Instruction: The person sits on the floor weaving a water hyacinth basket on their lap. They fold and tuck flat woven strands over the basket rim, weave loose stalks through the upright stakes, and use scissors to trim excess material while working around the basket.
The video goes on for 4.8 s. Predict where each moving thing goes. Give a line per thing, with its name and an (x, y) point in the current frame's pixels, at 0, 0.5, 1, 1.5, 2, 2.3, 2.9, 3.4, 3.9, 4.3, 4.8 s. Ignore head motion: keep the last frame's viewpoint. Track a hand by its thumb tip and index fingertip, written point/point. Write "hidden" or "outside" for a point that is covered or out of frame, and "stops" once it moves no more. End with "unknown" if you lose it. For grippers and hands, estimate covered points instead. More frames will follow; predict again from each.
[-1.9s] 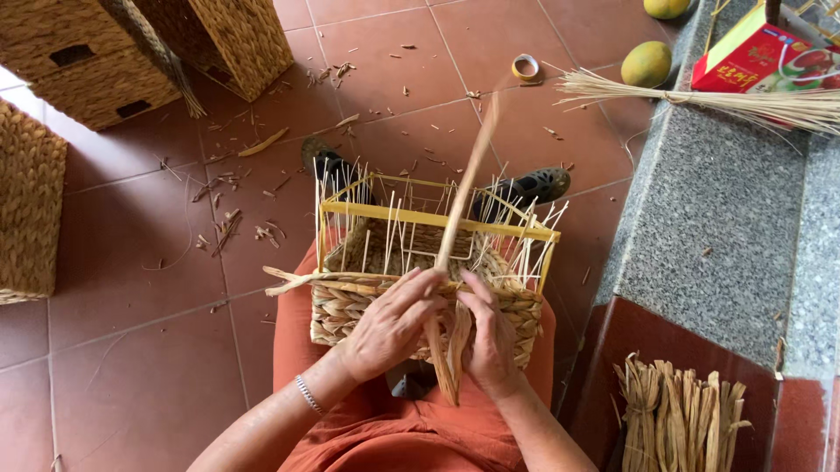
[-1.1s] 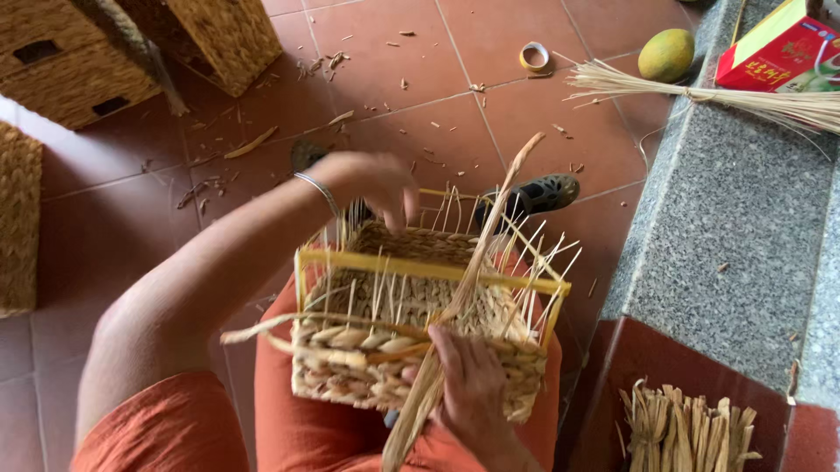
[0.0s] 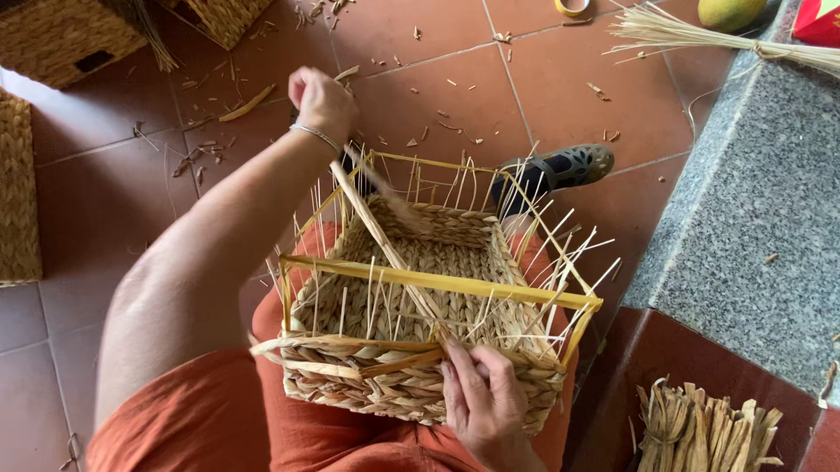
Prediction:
partly woven basket with yellow frame: (427, 308) (431, 304) (446, 295) (450, 291) (447, 300) (444, 299) (436, 307) (442, 307) (448, 279) (447, 294) (450, 287)
long flat water hyacinth strand: (387, 249) (385, 279) (395, 263) (401, 259) (400, 266) (388, 282) (390, 275) (294, 379) (468, 415) (455, 414) (265, 317)
left hand: (336, 120)/(322, 110) (384, 278)/(397, 269) (403, 242)/(402, 247) (375, 256)/(397, 214) (374, 259)/(380, 245) (358, 295)/(367, 283) (364, 258)/(360, 259) (379, 408)/(380, 374) (411, 434)/(432, 395) (305, 363)/(319, 331) (319, 355)/(320, 300)
right hand: (446, 364)/(454, 345) (457, 361)/(457, 338) (442, 304)/(430, 260) (431, 294)/(450, 245) (432, 319)/(437, 295) (420, 321)/(422, 294) (403, 338)/(399, 320) (448, 387)/(467, 384) (458, 336)/(454, 332) (490, 308)/(484, 295) (482, 294)/(477, 287)

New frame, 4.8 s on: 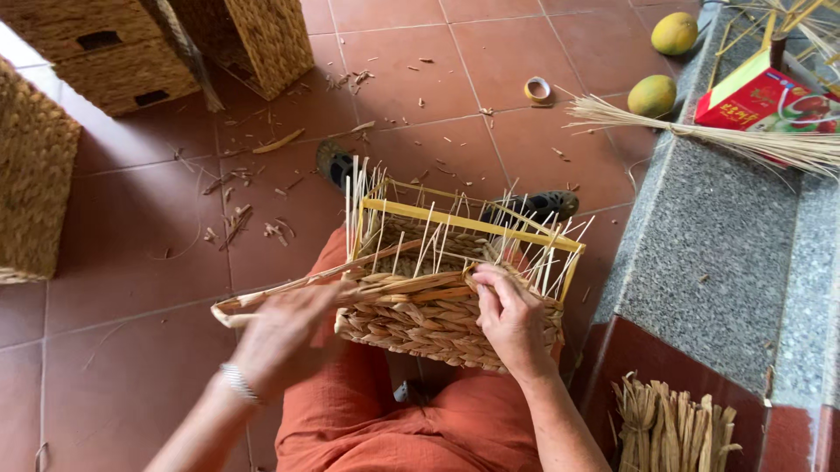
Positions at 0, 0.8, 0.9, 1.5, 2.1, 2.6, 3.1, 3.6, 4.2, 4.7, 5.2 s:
long flat water hyacinth strand: (295, 294) (309, 276) (291, 269) (326, 275) (319, 290) (319, 298) (390, 329) (378, 329) (278, 223) (403, 161) (309, 267)
left hand: (336, 337)/(344, 283) (221, 276)/(184, 283) (173, 259)/(150, 253) (369, 319)/(385, 298) (427, 299)/(430, 285) (413, 266)/(423, 274) (384, 295)/(388, 266) (371, 306)/(373, 289) (395, 304)/(407, 285) (430, 249)/(428, 243) (394, 296)/(399, 271)
right hand: (481, 284)/(477, 277) (464, 295)/(469, 283) (463, 296)/(470, 284) (469, 298)/(459, 277) (454, 287)/(455, 278) (455, 286)/(452, 276) (438, 293)/(440, 288) (442, 276)/(466, 249) (431, 286)/(431, 278) (444, 283)/(443, 275) (435, 276)/(431, 271)

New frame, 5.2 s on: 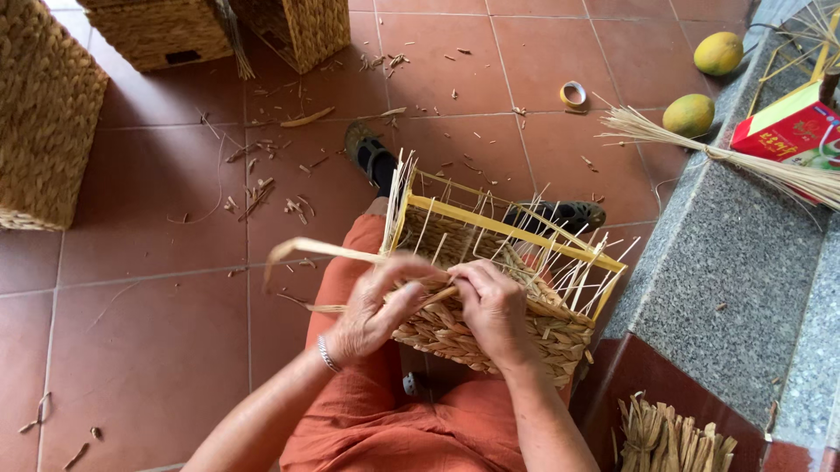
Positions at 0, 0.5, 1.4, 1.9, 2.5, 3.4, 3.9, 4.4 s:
partly woven basket with yellow frame: (488, 282) (487, 282) (487, 282) (492, 282) (488, 282) (422, 243) (388, 212) (417, 231)
long flat water hyacinth strand: (335, 250) (294, 279) (292, 276) (327, 266) (384, 299) hidden hidden hidden
left hand: (420, 290)/(426, 265) (383, 263)/(375, 251) (373, 267)/(383, 247) (450, 261)/(443, 248) (399, 258)/(387, 246) (309, 253)/(301, 265) (299, 235)/(294, 244) (323, 214)/(317, 215)
right hand: (457, 273)/(453, 268) (460, 262)/(469, 253) (440, 277)/(441, 266) (461, 274)/(457, 263) (451, 282)/(445, 269) (516, 325)/(546, 308) outside outside

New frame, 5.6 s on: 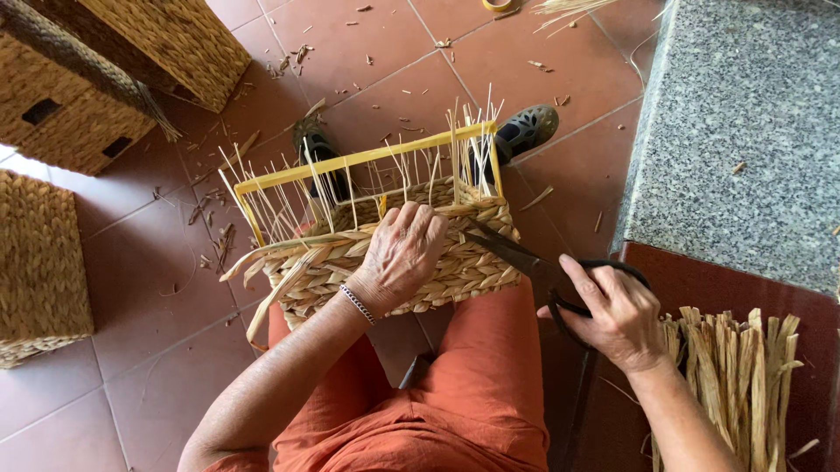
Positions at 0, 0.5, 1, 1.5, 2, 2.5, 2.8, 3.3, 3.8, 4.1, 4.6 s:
partly woven basket with yellow frame: (383, 233) (383, 233) (386, 235) (409, 224) (431, 217) (435, 207) (429, 208) (440, 201) (435, 208) (437, 207) (433, 218)
large black scissors: (545, 275) (533, 263) (544, 278) (520, 289) (500, 257) (446, 244) (452, 246) (486, 269) (468, 277) (484, 280) (630, 260)
left hand: (432, 243)/(438, 222) (441, 240)/(448, 221) (419, 294)/(419, 285) (328, 283)/(331, 256) (378, 260)/(384, 250) (387, 241)/(385, 243) (373, 225)/(372, 220) (368, 295)/(354, 288) (371, 301)/(360, 302) (360, 330)/(354, 324) (303, 266)/(271, 231)
right hand: (546, 304)/(565, 256) (519, 290)/(538, 236) (539, 315)/(559, 257) (525, 318)/(533, 265) (516, 287)/(507, 235) (465, 267)/(436, 221) (470, 275)/(445, 224) (511, 293)/(483, 248) (486, 291)/(466, 252) (493, 306)/(484, 254) (604, 272)/(636, 251)

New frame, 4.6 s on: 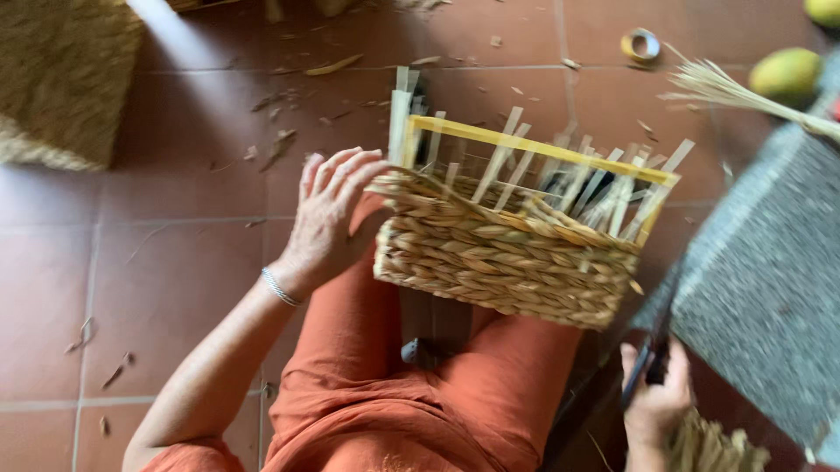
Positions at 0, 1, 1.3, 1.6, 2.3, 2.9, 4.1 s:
partly woven basket with yellow frame: (514, 226) (453, 210) (428, 199) (412, 195) (409, 194) (407, 191) (455, 208)
large black scissors: (656, 344) (562, 384) (550, 381) (546, 353) (536, 343) (537, 339) (569, 394)
left hand: (384, 213)/(378, 167) (513, 289)/(537, 276) (560, 276)/(563, 274) (566, 258)/(568, 247) (557, 269)/(559, 252) (552, 267)/(541, 252) (542, 286)/(534, 279)
right hand: (628, 343)/(664, 338) (539, 402)/(568, 372) (534, 400)/(554, 372) (528, 373)/(546, 339) (512, 350)/(542, 320) (523, 343)/(540, 310) (540, 400)/(582, 376)

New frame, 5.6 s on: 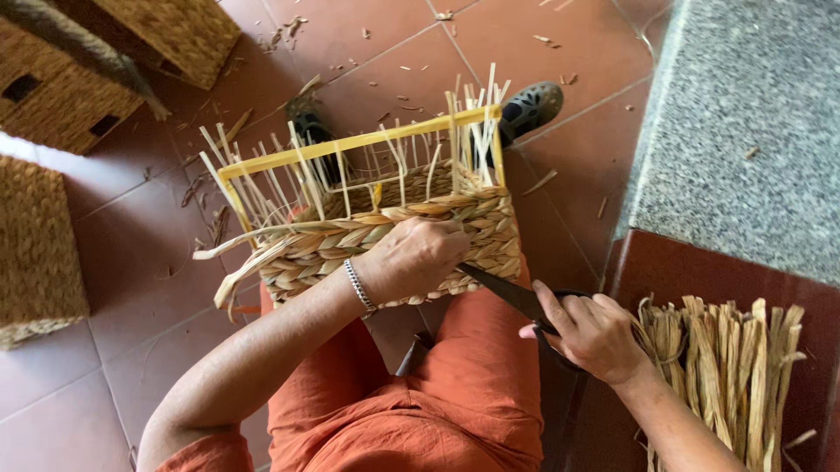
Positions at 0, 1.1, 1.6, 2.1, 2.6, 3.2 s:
partly woven basket with yellow frame: (378, 216) (415, 208) (419, 208) (419, 207) (422, 205) (346, 218)
large black scissors: (532, 304) (518, 298) (539, 298) (510, 291) (521, 301) (635, 263)
left hand: (455, 256)/(450, 257) (383, 297)/(415, 288) (382, 299)/(412, 288) (357, 297)/(406, 284) (357, 296)/(407, 285) (313, 312)/(354, 302)
right hand: (526, 331)/(540, 283) (530, 323)/(522, 276) (542, 325)/(540, 275) (524, 311)/(512, 270) (525, 325)/(523, 275) (617, 263)/(651, 254)

